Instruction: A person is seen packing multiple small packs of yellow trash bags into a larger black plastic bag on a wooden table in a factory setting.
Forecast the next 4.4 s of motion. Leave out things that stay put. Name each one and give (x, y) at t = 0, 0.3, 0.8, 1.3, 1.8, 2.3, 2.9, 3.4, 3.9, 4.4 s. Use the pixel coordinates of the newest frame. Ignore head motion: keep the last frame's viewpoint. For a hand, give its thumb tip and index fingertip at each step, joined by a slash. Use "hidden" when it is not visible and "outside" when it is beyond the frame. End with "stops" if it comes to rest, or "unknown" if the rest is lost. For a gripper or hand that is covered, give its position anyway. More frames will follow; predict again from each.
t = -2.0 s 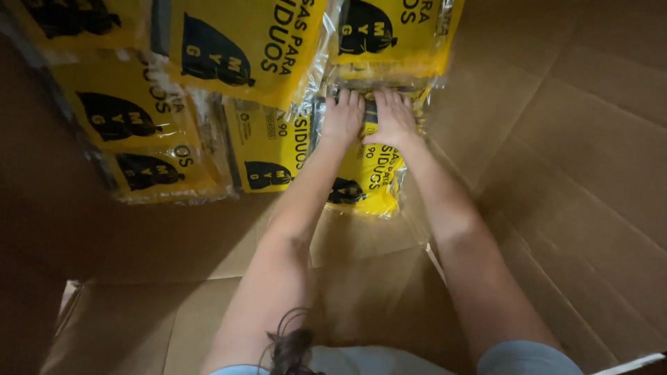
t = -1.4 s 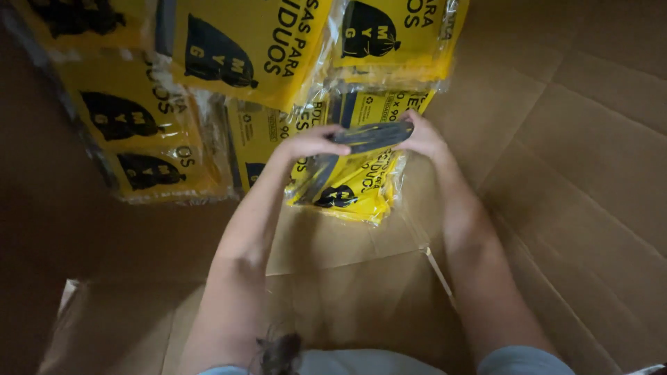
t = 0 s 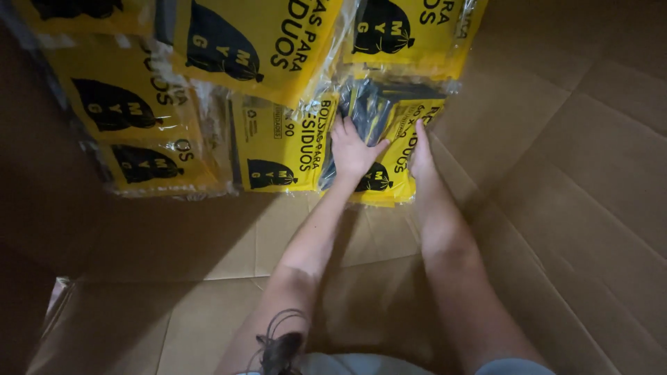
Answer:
stack of yellow trash bag packs: (388, 148) (388, 144) (388, 148) (341, 158) (310, 160) (268, 166) (278, 58) (300, 146) (323, 143) (265, 331)
left hand: (388, 142)/(347, 116) (387, 138)/(349, 114) (392, 143)/(364, 119) (329, 160)/(313, 146) (307, 173)/(290, 168) (257, 171)/(221, 153) (238, 18)/outside (298, 125)/(256, 91) (314, 143)/(293, 113) outside/(215, 334)
right hand: (418, 101)/(412, 123) (419, 103)/(401, 121) (419, 93)/(413, 118) (376, 137)/(406, 125) (322, 156)/(340, 142) (290, 161)/(310, 143) (296, 54)/(346, 54) (318, 134)/(329, 135) (341, 141)/(336, 143) (283, 304)/(309, 256)

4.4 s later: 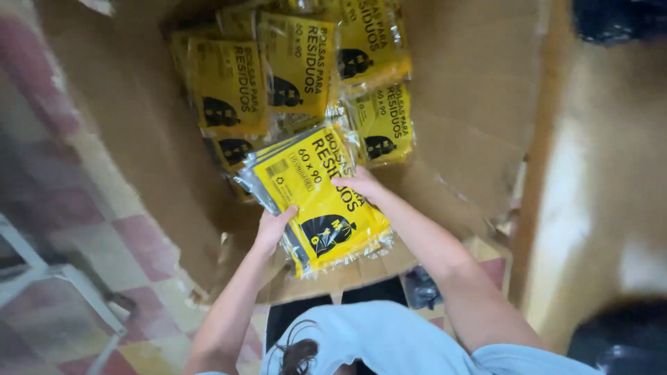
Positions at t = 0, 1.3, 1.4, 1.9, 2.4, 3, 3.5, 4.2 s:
stack of yellow trash bag packs: (318, 198) outside outside outside stops
left hand: (310, 202)/(294, 194) outside/(639, 223) outside/(656, 214) (664, 327)/outside outside/(634, 367) outside outside outside
right hand: (324, 184)/(337, 174) outside outside outside outside outside outside outside

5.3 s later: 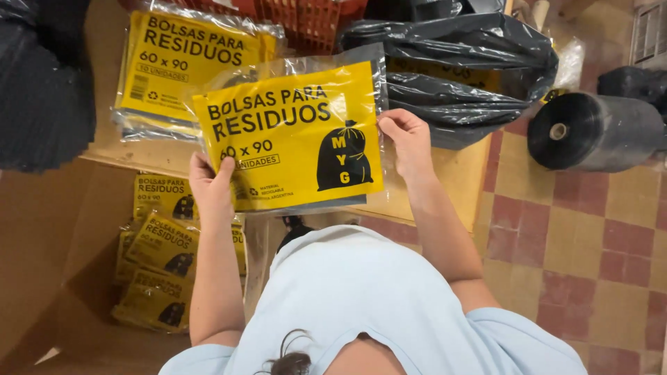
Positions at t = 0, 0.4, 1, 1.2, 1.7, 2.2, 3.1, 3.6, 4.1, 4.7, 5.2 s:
yellow trash bag pack: (290, 135) (331, 158) (342, 173) (347, 171) (347, 171) (347, 171) hidden hidden hidden hidden hidden
yellow trash bag pack: (193, 68) (193, 68) (193, 68) (200, 72) (214, 83) (218, 84) (317, 135) (363, 163) (339, 172) (347, 170) (347, 170)
yellow trash bag pack: hidden hidden hidden hidden hidden hidden (189, 90) (189, 90) (189, 90) (178, 71) (179, 60)
left hand: (233, 158)/(219, 156) (274, 170)/(264, 165) (184, 82)/(168, 76) (150, 64)/(119, 59) (177, 87)/(175, 72) (178, 70)/(167, 71) (254, 131)/(252, 133) (313, 169)/(304, 164) (268, 135)/(246, 124) (141, 71)/(125, 64) (163, 81)/(156, 72)
right hand: (374, 123)/(375, 117) (400, 147)/(404, 147) (349, 135)/(354, 133) (276, 108)/(282, 95) (262, 90)/(273, 89) (261, 104)/(269, 97) (355, 122)/(366, 111) (413, 165)/(423, 156) (370, 133)/(378, 123) (247, 97)/(259, 84) (275, 99)/(290, 83)

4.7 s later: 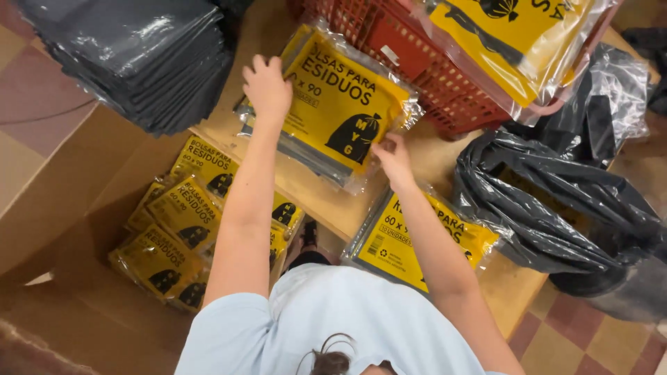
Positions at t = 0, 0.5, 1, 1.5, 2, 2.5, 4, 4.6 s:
yellow trash bag pack: (333, 104) (369, 118) (457, 256) (444, 247) (440, 245) stops
yellow trash bag pack: hidden hidden (328, 112) (328, 112) (328, 112) (328, 112) (344, 112) (345, 105)
left hand: (288, 80)/(277, 67) (327, 116)/(329, 108) (383, 221)/(377, 209) (400, 222)/(383, 217) (400, 222)/(384, 218) (397, 219)/(380, 214) (301, 88)/(293, 72) (321, 98)/(321, 90)
right hand: (373, 146)/(385, 135) (394, 156)/(409, 144) (526, 258)/(530, 269) (493, 252)/(493, 253) (478, 259)/(478, 262) (477, 262)/(483, 263) (380, 145)/(394, 149) (381, 148)/(377, 148)

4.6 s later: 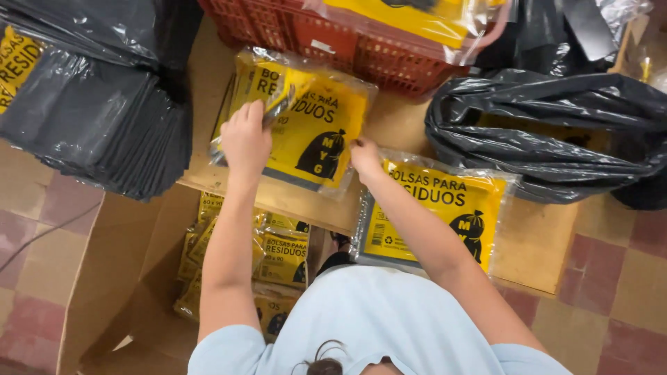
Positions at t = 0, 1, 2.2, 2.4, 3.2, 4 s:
yellow trash bag pack: (297, 115) (453, 222) (445, 213) (436, 218) stops
yellow trash bag pack: hidden (295, 124) (295, 124) (295, 124) (292, 115) (346, 159)
left hand: (266, 119)/(261, 112) (403, 224)/(378, 213) (391, 212)/(376, 205) (343, 172)/(326, 167) (251, 121)/(230, 110) (290, 193)/(263, 180)
right hand: (349, 140)/(347, 142) (533, 240)/(546, 239) (509, 220)/(529, 209) (472, 204)/(490, 191) (327, 147)/(343, 118) (408, 148)/(409, 127)

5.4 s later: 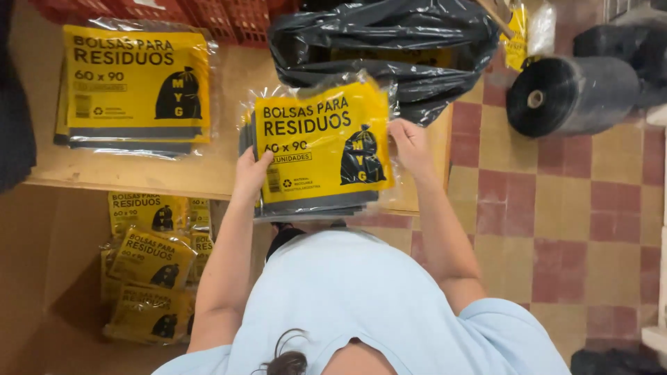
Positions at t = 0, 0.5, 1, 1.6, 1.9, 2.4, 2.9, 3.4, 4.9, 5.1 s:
yellow trash bag pack: (321, 144) (319, 150) (403, 136) (261, 136) outside hidden hidden hidden hidden hidden
yellow trash bag pack: (138, 81) (138, 81) (138, 81) (138, 81) (138, 81) (138, 81) (145, 76) (149, 81) (319, 147) (337, 153)
left hand: (272, 152)/(269, 145) (270, 155)/(259, 150) (263, 159)/(250, 154) (229, 181)/(253, 144) outside outside (110, 94)/(64, 81) (99, 92)/(76, 89) (267, 168)/(266, 165) (289, 174)/(281, 170)
right hand: (391, 122)/(388, 139) (381, 150)/(383, 145) (422, 134)/(431, 134) (320, 47)/(307, 58) (60, 37)/(62, 40) (204, 76)/(201, 78) (31, 257)/(1, 263) (168, 263)/(157, 272) (378, 146)/(383, 141) (402, 141)/(410, 140)

